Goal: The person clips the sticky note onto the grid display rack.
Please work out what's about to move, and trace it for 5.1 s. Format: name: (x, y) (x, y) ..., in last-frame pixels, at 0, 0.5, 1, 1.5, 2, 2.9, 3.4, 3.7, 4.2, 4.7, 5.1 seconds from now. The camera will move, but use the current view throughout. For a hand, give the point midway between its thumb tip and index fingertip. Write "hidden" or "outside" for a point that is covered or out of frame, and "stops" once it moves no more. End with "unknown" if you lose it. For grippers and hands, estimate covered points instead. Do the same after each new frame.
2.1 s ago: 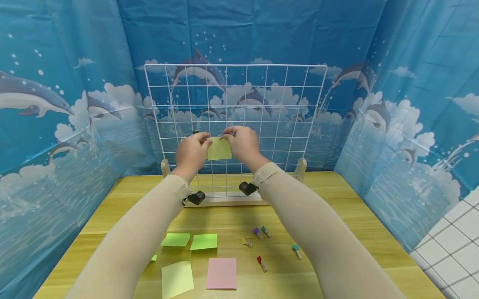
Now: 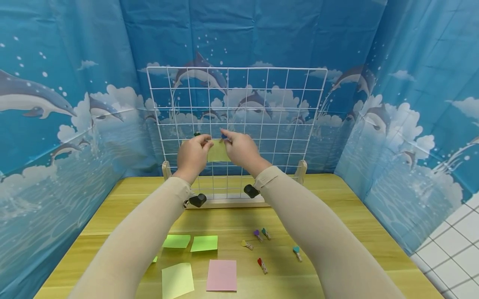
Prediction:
left hand: (221, 140) (221, 140) (220, 140) (221, 140) (221, 140) (218, 142) (214, 147) (211, 148) (203, 157) (197, 166) (195, 172)
right hand: (228, 134) (229, 135) (229, 136) (228, 136) (228, 136) (238, 142) (243, 145) (246, 146) (255, 152) (264, 163) (269, 170)

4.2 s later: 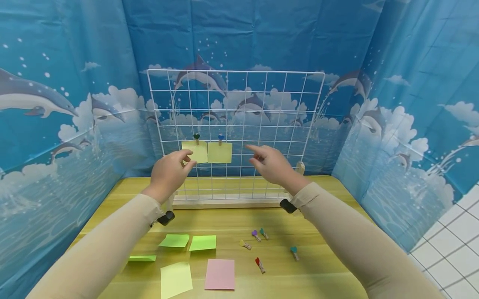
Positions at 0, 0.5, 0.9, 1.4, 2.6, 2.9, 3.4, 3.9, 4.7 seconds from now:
left hand: (203, 158) (197, 167) (195, 172) (194, 179) (189, 193) (188, 197) (187, 205) (184, 213) (180, 224)
right hand: (254, 153) (263, 163) (267, 170) (271, 179) (277, 198) (278, 201) (279, 206) (285, 215) (295, 240)

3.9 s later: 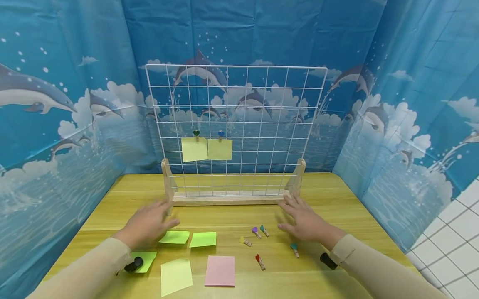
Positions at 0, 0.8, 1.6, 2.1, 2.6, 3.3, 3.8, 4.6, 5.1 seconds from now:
bright green sticky note: (174, 238) (174, 238) (174, 238) (174, 238) (177, 238) (176, 240) (176, 240) (179, 226) (192, 210)
left hand: (184, 210) (180, 221) (182, 227) (182, 229) (182, 231) (179, 230) (180, 228) (181, 217) (192, 203)
right hand: (286, 213) (295, 237) (298, 249) (299, 250) (299, 249) (297, 248) (300, 252) stops

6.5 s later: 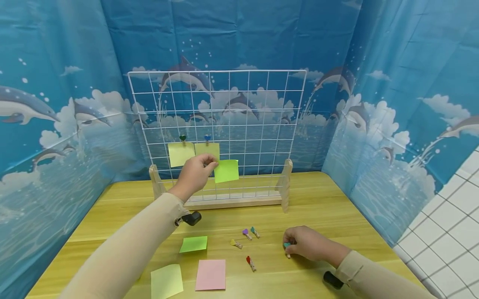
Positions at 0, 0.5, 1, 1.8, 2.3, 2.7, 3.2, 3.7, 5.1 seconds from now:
bright green sticky note: (226, 171) (232, 159) (233, 153) stops
turquoise heart clothespin: (287, 248) (287, 248) (288, 248) (287, 248) (288, 249) (285, 244) (275, 210) (258, 172) (237, 140)
left hand: (226, 162) (232, 150) (233, 142) stops
right hand: (293, 251) (293, 250) (293, 250) (293, 250) (293, 251) (290, 244) (280, 212) (267, 170) (245, 138)

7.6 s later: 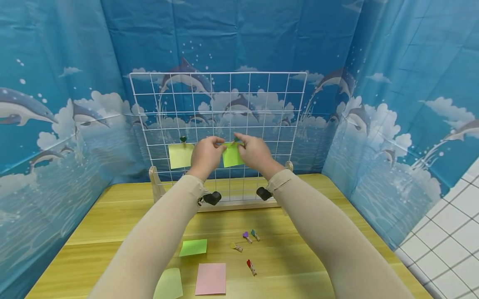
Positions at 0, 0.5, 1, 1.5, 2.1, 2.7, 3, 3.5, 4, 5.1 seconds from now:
left hand: (233, 143) (233, 143) (233, 143) (233, 143) (233, 143) (232, 143) (230, 144) (226, 149) (219, 158) (201, 176)
right hand: (242, 138) (241, 138) (239, 138) (238, 138) (238, 137) (239, 137) (239, 137) (242, 140) (248, 147) (259, 165)

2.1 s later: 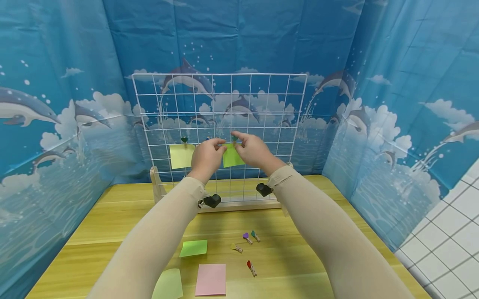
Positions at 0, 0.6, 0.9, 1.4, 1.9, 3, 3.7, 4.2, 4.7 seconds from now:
left hand: (234, 144) (233, 144) (231, 145) (227, 150) (220, 159) (202, 177) (198, 188) (197, 194) (197, 201)
right hand: (239, 138) (239, 138) (240, 138) (243, 141) (249, 148) (260, 166) (261, 178) (262, 188) (263, 195)

